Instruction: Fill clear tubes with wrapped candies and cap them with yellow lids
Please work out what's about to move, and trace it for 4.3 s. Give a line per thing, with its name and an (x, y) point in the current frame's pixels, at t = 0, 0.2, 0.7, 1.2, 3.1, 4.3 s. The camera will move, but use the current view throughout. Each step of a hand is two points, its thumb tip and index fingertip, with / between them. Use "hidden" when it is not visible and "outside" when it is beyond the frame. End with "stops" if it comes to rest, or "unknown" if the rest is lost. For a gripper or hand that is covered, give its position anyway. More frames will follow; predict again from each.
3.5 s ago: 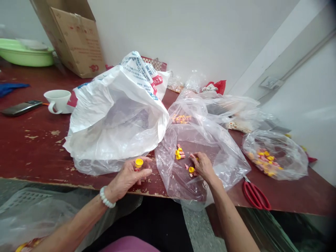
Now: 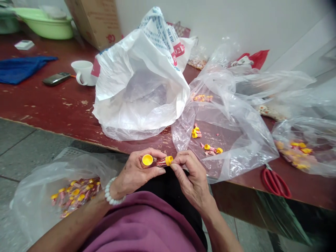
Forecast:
clear candy tube with yellow lid: (147, 162) (147, 160) (152, 165) (157, 169) (159, 151) (158, 160)
clear candy tube with yellow lid: (164, 162) (166, 163) (171, 168) (170, 172) (166, 155) (171, 159)
left hand: (166, 170)/(166, 160) (167, 173)/(168, 161) (171, 176)/(175, 166) (172, 179)/(175, 171) (176, 156)/(173, 147) (172, 166)/(172, 159)
right hand: (175, 166)/(174, 168) (172, 167)/(175, 165) (178, 169)/(176, 162) (181, 171)/(174, 169) (279, 129)/(270, 127) (178, 155)/(174, 153)

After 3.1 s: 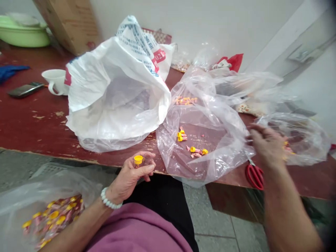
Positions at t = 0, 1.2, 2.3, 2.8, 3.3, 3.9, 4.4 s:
clear candy tube with yellow lid: (138, 162) (137, 171) (43, 199) hidden hidden hidden hidden
clear candy tube with yellow lid: (146, 165) (151, 169) (59, 192) hidden hidden hidden hidden
left hand: (156, 165)/(155, 156) (151, 177)/(153, 169) (65, 191)/(70, 186) (54, 208)/(49, 208) (121, 113)/(135, 111) (134, 122)/(143, 120) (125, 118)/(127, 114)
right hand: (254, 128)/(247, 126) (155, 164)/(154, 162) (188, 149)/(191, 145) (188, 149)/(187, 146) (186, 151)/(188, 149) (183, 158)/(185, 155) (180, 155)/(184, 148)

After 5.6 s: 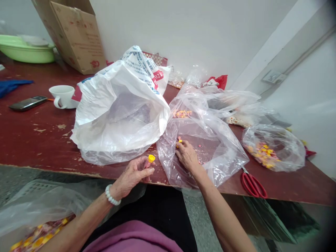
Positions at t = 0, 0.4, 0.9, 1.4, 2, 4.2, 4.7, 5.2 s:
clear candy tube with yellow lid: (149, 162) (153, 164) (155, 172) (151, 171) (147, 177) hidden hidden hidden
clear candy tube with yellow lid: hidden hidden (162, 170) (157, 173) (155, 177) hidden hidden hidden
left hand: (156, 168)/(154, 165) (160, 170)/(159, 162) (166, 176)/(168, 170) (165, 178)/(161, 178) (163, 180)/(162, 181) unknown
right hand: (178, 149)/(175, 145) (186, 146)/(186, 145) (167, 161)/(163, 160) (164, 183)/(153, 169) (148, 196)/(155, 164) unknown

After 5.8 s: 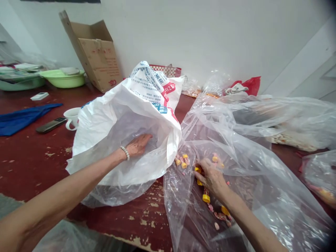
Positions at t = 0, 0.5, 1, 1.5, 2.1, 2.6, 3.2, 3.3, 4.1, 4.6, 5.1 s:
clear candy tube with yellow lid: hidden hidden (138, 208) (124, 241) (118, 229) (110, 200) (103, 174) (101, 181) (119, 229) (118, 238) (120, 212)
clear candy tube with yellow lid: hidden hidden hidden hidden hidden hidden (120, 183) (117, 190) (134, 237) (133, 251) (136, 222)
yellow lid with wrapped candies: hidden hidden hidden hidden hidden (205, 198) (193, 207) (183, 208) (153, 217) (154, 225) (146, 239)
left hand: (143, 147)/(154, 138) (139, 154)/(144, 148) (138, 219)/(146, 207) (134, 216)/(137, 231) (126, 207)/(135, 221) unknown
right hand: (196, 169)/(195, 167) (201, 174)/(198, 169) (144, 219)/(147, 210) outside/(122, 230) (184, 231)/(188, 204) (203, 204)/(206, 194) (193, 212)/(196, 195) (183, 215)/(187, 196) (153, 222)/(160, 204) (157, 228)/(165, 212) (148, 251)/(154, 226)

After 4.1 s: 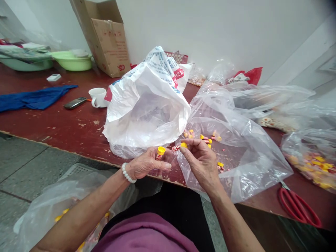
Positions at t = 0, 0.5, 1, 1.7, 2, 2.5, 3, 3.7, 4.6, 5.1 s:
clear candy tube with yellow lid: (160, 153) (160, 157) (155, 150) (158, 164) (161, 164) (155, 163) (146, 170) (65, 192) hidden hidden
clear candy tube with yellow lid: (169, 157) (170, 162) (166, 155) (171, 160) (171, 164) (165, 164) (155, 169) (75, 188) hidden hidden
yellow lid with wrapped candies: (180, 146) (182, 149) (177, 156) (174, 153) (172, 159) (167, 157) (157, 162) (75, 185) hidden hidden
left hand: (173, 168)/(176, 160) (172, 169)/(177, 163) (166, 147)/(168, 146) (172, 164)/(175, 165) (174, 170)/(177, 167) (168, 169)/(171, 165) (159, 168)/(162, 168) (87, 190)/(86, 186) (72, 203)/(69, 206) (136, 126)/(145, 124)
right hand: (181, 147)/(183, 141) (185, 148)/(187, 144) (179, 159)/(181, 152) (162, 177)/(173, 151) (162, 177)/(170, 161) (156, 176)/(165, 156) (146, 186)/(155, 156) (179, 158)/(184, 146) (195, 149)/(194, 150) (201, 144)/(206, 143)

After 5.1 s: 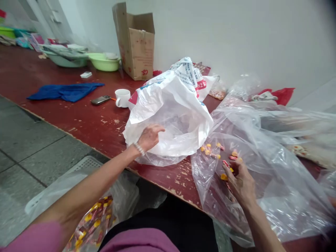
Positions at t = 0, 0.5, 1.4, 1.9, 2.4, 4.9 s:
clear candy tube with yellow lid: hidden hidden (185, 172) (165, 135) (180, 136) hidden
left hand: (157, 132)/(165, 131) (176, 129)/(179, 128) (190, 171)/(191, 176) (173, 139)/(171, 138) (183, 139)/(180, 138) unknown
right hand: (224, 164)/(228, 163) (232, 180)/(233, 178) (180, 189)/(187, 170) (222, 164)/(219, 157) (229, 162)/(227, 161) (229, 158)/(226, 154)

